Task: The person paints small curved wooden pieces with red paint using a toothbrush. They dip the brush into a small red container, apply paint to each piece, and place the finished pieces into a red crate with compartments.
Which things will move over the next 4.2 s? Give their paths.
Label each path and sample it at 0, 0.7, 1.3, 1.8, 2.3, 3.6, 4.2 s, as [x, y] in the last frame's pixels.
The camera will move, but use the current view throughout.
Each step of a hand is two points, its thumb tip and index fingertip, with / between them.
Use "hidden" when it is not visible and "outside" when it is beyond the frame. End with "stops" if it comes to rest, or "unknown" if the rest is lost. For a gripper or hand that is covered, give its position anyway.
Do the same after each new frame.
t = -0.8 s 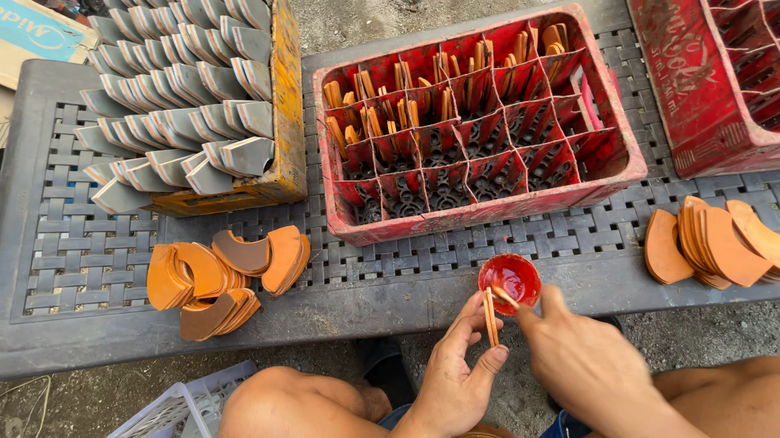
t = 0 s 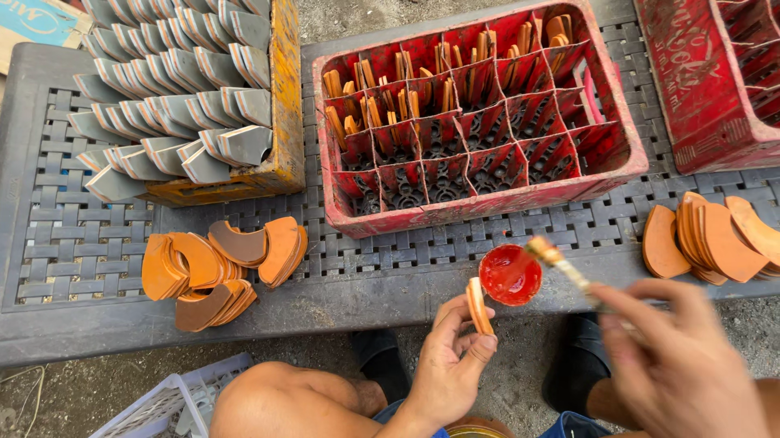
green and white toothbrush: [591, 292] [739, 330] [545, 338] [553, 309] [536, 325] [550, 298] [547, 288]
curved orange wooden piece: [479, 308] [436, 296] [485, 338] [469, 328] [483, 341] [484, 301] [479, 302]
left hand: [495, 339]/[492, 315] [438, 314]/[457, 300] [466, 355]/[508, 346] [458, 356]/[497, 336] [469, 373]/[509, 354] [469, 333]/[460, 295] [467, 335]/[454, 297]
right hand: [605, 324]/[597, 292] [713, 332]/[680, 309] [562, 354]/[538, 330] [570, 329]/[560, 302] [561, 347]/[551, 321] [574, 320]/[564, 292] [574, 310]/[572, 288]

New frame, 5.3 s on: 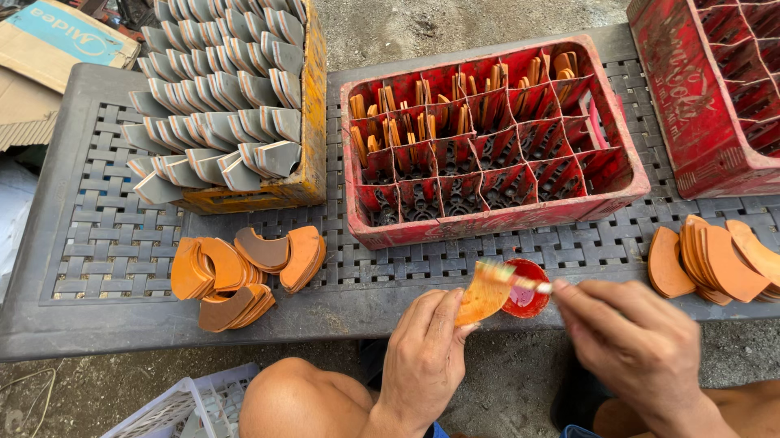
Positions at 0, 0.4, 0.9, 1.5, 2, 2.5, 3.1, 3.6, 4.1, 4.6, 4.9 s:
green and white toothbrush: [544, 287] [628, 311] [597, 320] [620, 200] [464, 85] [446, 118] [454, 105] [447, 115] [447, 118] [450, 118] [455, 109]
curved orange wooden piece: [481, 298] [466, 285] [475, 287] [489, 216] [447, 122] [448, 135] [450, 132] [447, 139] [449, 143] [453, 145] [453, 137]
left hand: [467, 327]/[460, 290] [473, 315]/[474, 286] [485, 311]/[499, 283] [514, 310]/[514, 255] [542, 349]/[551, 324] [535, 344]/[555, 336] [543, 354]/[560, 342] [543, 357]/[563, 347] [548, 353]/[566, 353] [544, 354]/[561, 356] [545, 358]/[561, 357]
right hand: [565, 305]/[565, 288] [542, 335]/[558, 302] [523, 327]/[534, 283] [529, 219]/[529, 190] [455, 116]/[454, 104] [448, 135]/[455, 124] [457, 125]/[462, 120] [454, 129]/[451, 118] [450, 135]/[441, 128] [454, 136]/[449, 129] [456, 131]/[454, 125]

